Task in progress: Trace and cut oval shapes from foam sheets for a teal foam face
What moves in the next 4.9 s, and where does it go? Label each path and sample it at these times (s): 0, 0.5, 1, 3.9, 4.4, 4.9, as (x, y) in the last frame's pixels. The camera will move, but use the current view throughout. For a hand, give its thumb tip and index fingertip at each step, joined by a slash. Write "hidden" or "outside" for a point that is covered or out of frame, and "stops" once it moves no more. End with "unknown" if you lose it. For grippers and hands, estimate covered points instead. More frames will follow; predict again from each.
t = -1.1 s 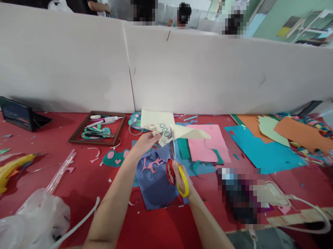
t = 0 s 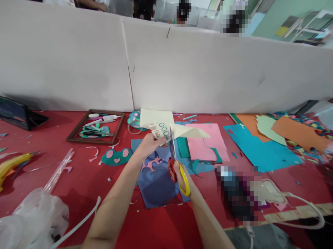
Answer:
left hand: (165, 140)/(165, 144) (165, 140)/(166, 137) (165, 138)/(164, 142) (164, 136)/(162, 141) (158, 133)/(159, 138) (160, 134)/(160, 137)

